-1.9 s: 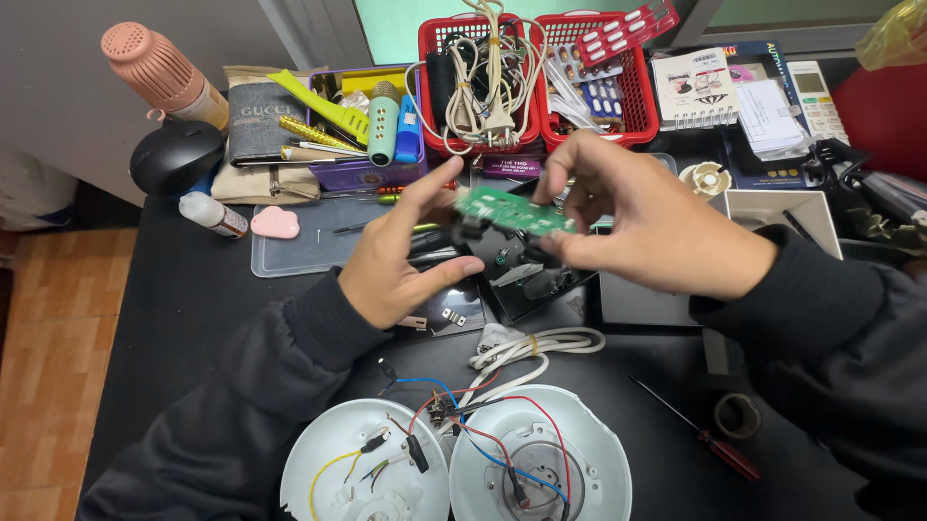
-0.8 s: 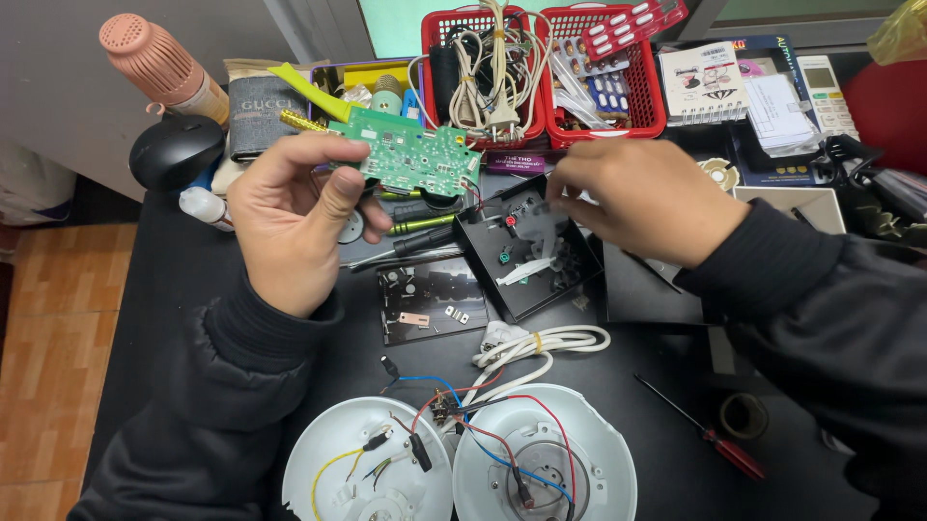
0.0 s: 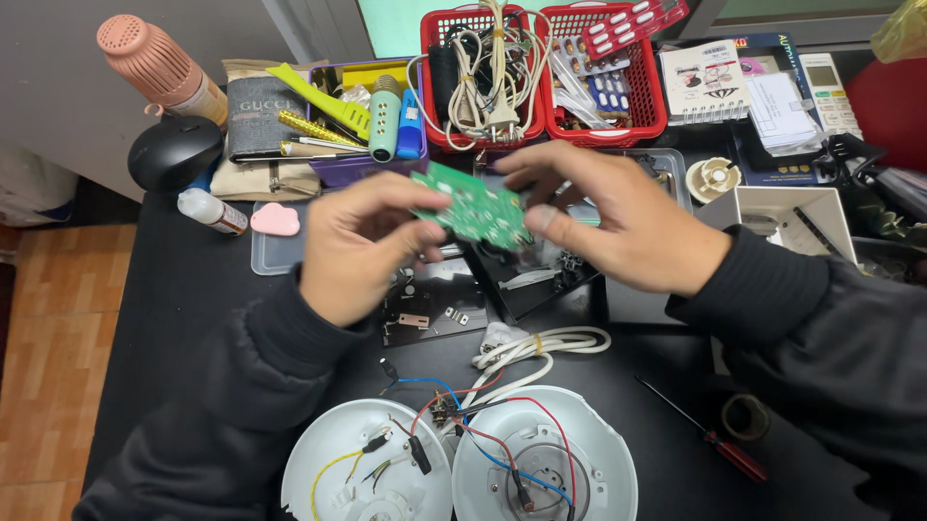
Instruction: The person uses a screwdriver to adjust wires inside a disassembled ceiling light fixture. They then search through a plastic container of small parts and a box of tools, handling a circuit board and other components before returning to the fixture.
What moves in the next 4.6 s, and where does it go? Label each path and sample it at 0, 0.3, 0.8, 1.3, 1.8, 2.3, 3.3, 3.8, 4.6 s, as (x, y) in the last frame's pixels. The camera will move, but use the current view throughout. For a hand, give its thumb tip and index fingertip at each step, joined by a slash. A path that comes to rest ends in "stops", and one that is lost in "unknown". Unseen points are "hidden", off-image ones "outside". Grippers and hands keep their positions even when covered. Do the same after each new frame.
green circuit board: (475, 207) (508, 239) (552, 217) (530, 226) (538, 243) (394, 193) (178, 254) stops
black square tray of small parts: (533, 268) (533, 268) (533, 268) (524, 264) (533, 253) (405, 212) (136, 313) (135, 347) (186, 266)
white cardboard box: (782, 224) (782, 224) (782, 224) (782, 224) (782, 224) (782, 224) (852, 302) (826, 299) (849, 308)
white tape roll: hidden (807, 285) (807, 285) (807, 285) (807, 285) (807, 285) (823, 311) (810, 308) (824, 314)
left hand: (443, 228)/(441, 206) (483, 262)/(487, 216) (489, 280)/(501, 215) (479, 279)/(487, 225) (485, 276)/(477, 264) (351, 261)/(343, 247) (130, 369)/(110, 373) (129, 398)/(110, 399) (172, 321)/(164, 315)
right hand: (529, 217)/(502, 173) (506, 287)/(493, 206) (544, 255)/(548, 192) (534, 253)/(526, 199) (628, 255)/(622, 194) (820, 303)/(822, 239) (788, 347)/(778, 260) stops

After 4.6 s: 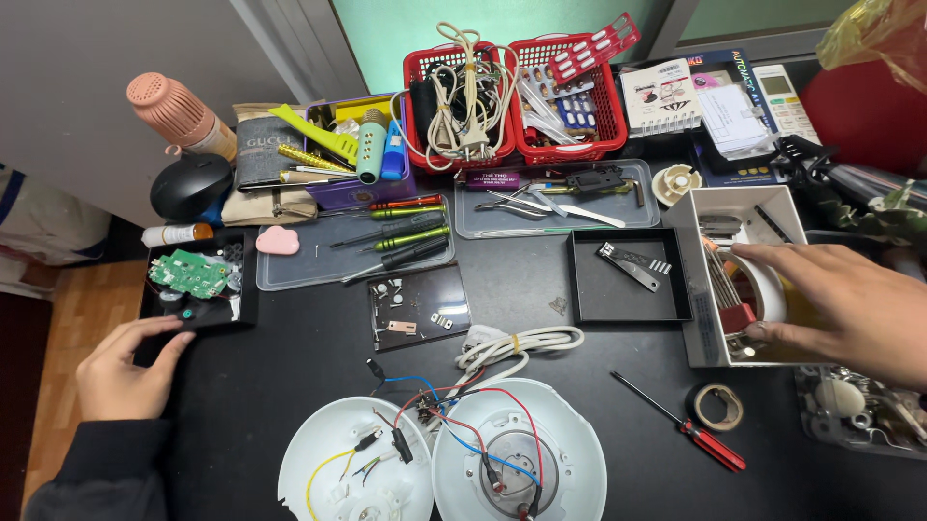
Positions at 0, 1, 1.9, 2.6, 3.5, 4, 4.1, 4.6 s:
black square tray of small parts: (200, 284) (219, 274) stops
white cardboard box: (746, 275) (750, 275) (746, 289) (744, 289) (751, 293) (752, 297) stops
yellow tape roll: hidden hidden (796, 325) (772, 325) (774, 340) stops
white tape roll: (750, 289) (758, 295) (745, 309) (733, 314) (730, 322) (723, 312) stops
left hand: (186, 333)/(179, 327) (339, 299)/(337, 277) (745, 372)/(723, 281) (729, 363)/(773, 244) (720, 363)/(729, 292) (695, 363)/(649, 334) (680, 374)/(638, 346) (658, 406)/(652, 367)
right hand: (750, 334)/(735, 248) (748, 318)/(718, 248) (752, 393)/(735, 276) (753, 388)/(746, 283) (768, 399)/(823, 392) (742, 461)/(795, 474) (740, 461)/(796, 477) (757, 459)/(775, 438)

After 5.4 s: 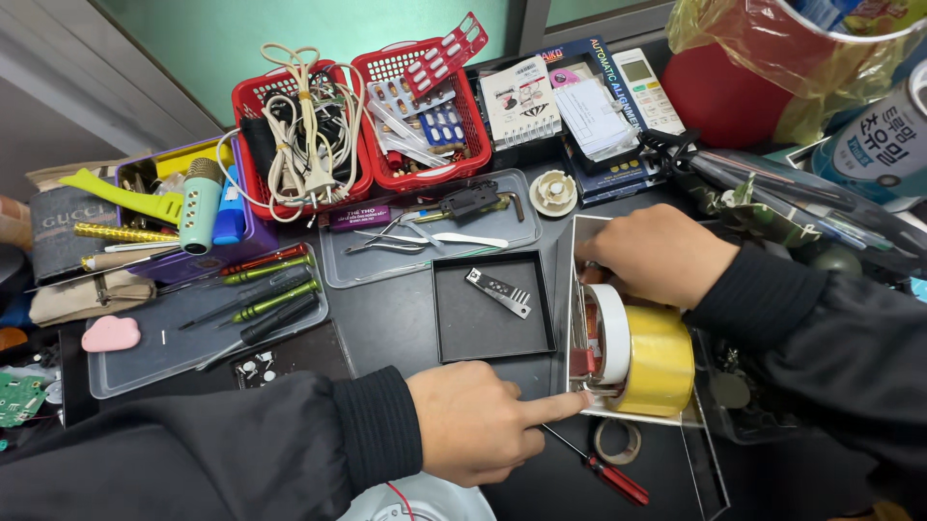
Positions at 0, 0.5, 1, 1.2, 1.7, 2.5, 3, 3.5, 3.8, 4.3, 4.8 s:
white cardboard box: (626, 316) (626, 318) (626, 319) (627, 318) (625, 316) (624, 318) (624, 320) (624, 320) (626, 318) (626, 316) (586, 296)
left hand: (511, 456)/(505, 440) (511, 454)/(503, 440) (515, 454)/(504, 440) (515, 454)/(506, 441) (518, 452)/(505, 441) (519, 454)/(504, 442) (518, 451)/(506, 440) (518, 451)/(506, 441) (527, 447)/(569, 436) (564, 458)/(606, 414) (622, 396)/(674, 374)
right hand: (598, 275)/(606, 273) (623, 258)/(605, 241) (609, 232)/(610, 232) (628, 259)/(637, 250) (627, 278)/(626, 280) (639, 251)/(611, 236) (638, 252)/(633, 247) (638, 246)/(667, 252) (650, 257)/(660, 258) (666, 286)/(670, 283) (659, 380)/(648, 358)

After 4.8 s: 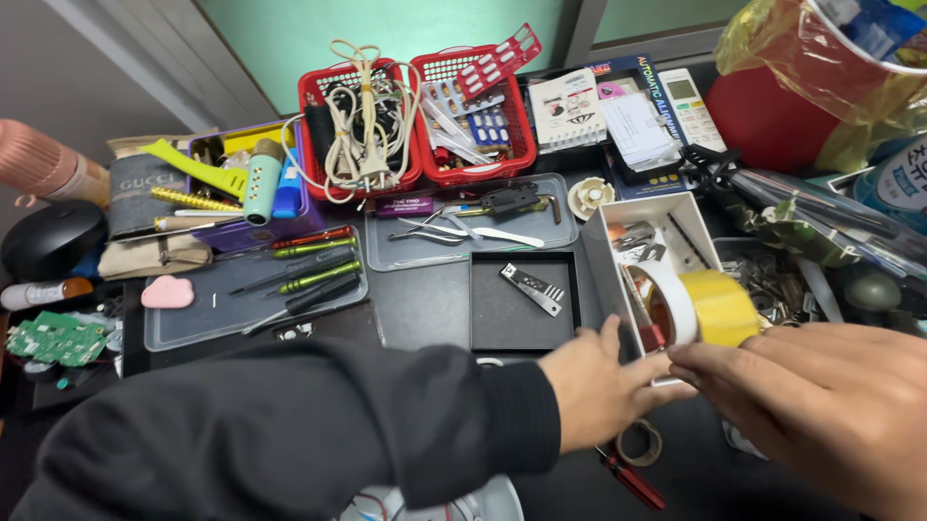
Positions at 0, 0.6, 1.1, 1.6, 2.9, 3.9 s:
red pill blister pack: (500, 61) (500, 61) (500, 61) (500, 61) (496, 54) (537, 58)
bunch of silver pill blister packs: (463, 123) (463, 123) (463, 123) (463, 123) (447, 107) (455, 108)
left hand: (646, 401)/(700, 385) (339, 238)/(345, 195) (274, 223)/(266, 177) (253, 225)/(245, 188) (233, 323)/(237, 306) (235, 325)/(243, 308)
right hand: (694, 377)/(683, 355) (623, 359)/(623, 359) (503, 357)/(512, 348) (518, 214)/(507, 162) (458, 147)/(454, 87) (473, 117)/(450, 93)

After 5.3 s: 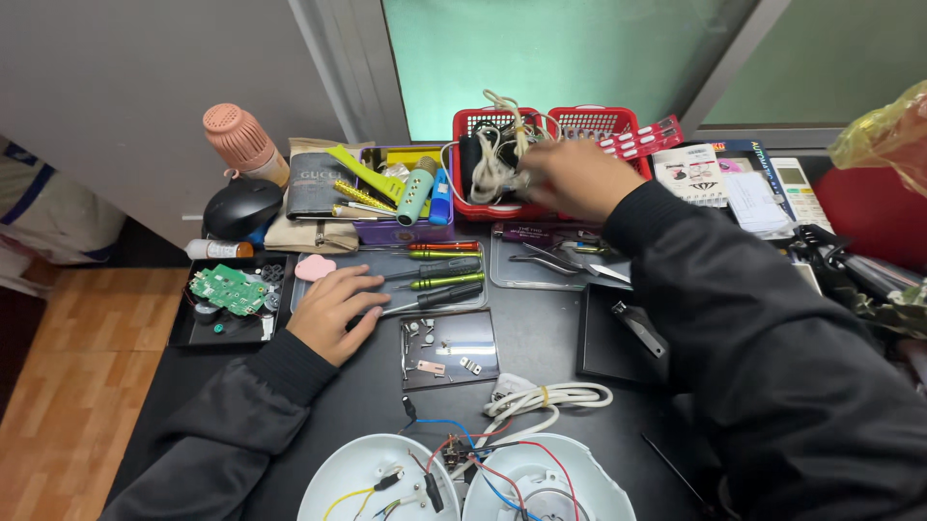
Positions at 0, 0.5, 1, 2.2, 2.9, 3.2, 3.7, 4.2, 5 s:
white round housing with metal plate and red and blue wires: (547, 495) (547, 495) (547, 495) outside (566, 517) (571, 514) (572, 515) (586, 504) (616, 495)
metal bracket switch with wires: (456, 452) (456, 452) (456, 452) (456, 452) (456, 452) (456, 452) (456, 452) (456, 452) (486, 455)
left hand: (378, 308)/(387, 300) (379, 306)/(386, 297) (379, 307)/(386, 301) (379, 308)/(387, 300) (378, 308)/(387, 298) (377, 308)/(386, 298) (378, 307)/(386, 299) (364, 303)/(373, 293) (502, 500)/(484, 453)
right hand: (533, 193)/(520, 169) (539, 220)/(525, 189) (581, 253)/(580, 249) outside outside outside outside outside outside

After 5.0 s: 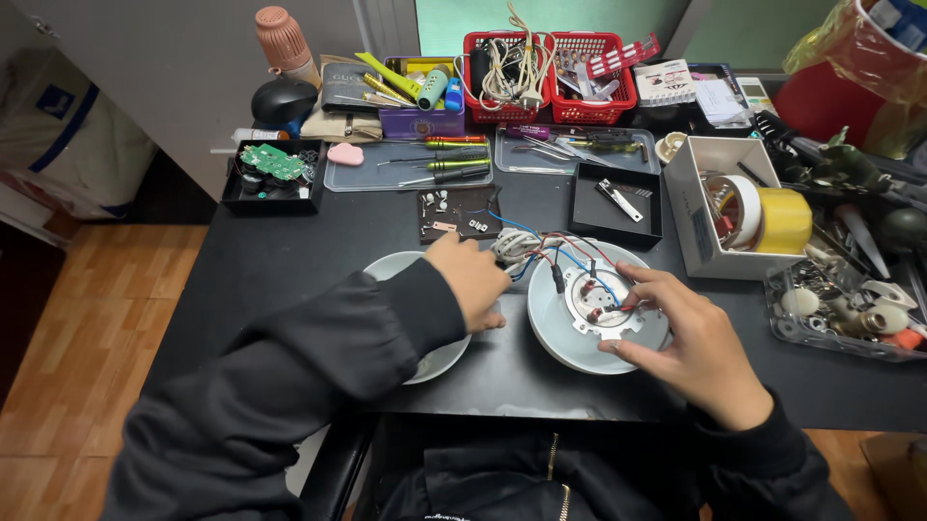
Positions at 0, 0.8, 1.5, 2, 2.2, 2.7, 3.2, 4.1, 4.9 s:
metal bracket switch with wires: (490, 297) (500, 302) (506, 279) (503, 261) (501, 217) (555, 173) (599, 224) (597, 249) (514, 233)
left hand: (503, 323)/(488, 291) (500, 281)/(491, 268) (516, 258)/(501, 265) (527, 249)/(519, 264) (525, 212)/(530, 230) (593, 188)/(547, 194) (621, 257)/(618, 253) (609, 279)/(610, 244) (506, 212)/(511, 225)
right hand: (604, 348)/(631, 313) (607, 350)/(634, 318) (613, 351)/(634, 318) (614, 349)/(634, 319) (614, 351)/(634, 319) (607, 353)/(627, 315) (609, 352)/(625, 300) (611, 355)/(624, 317) (624, 356)/(636, 315)

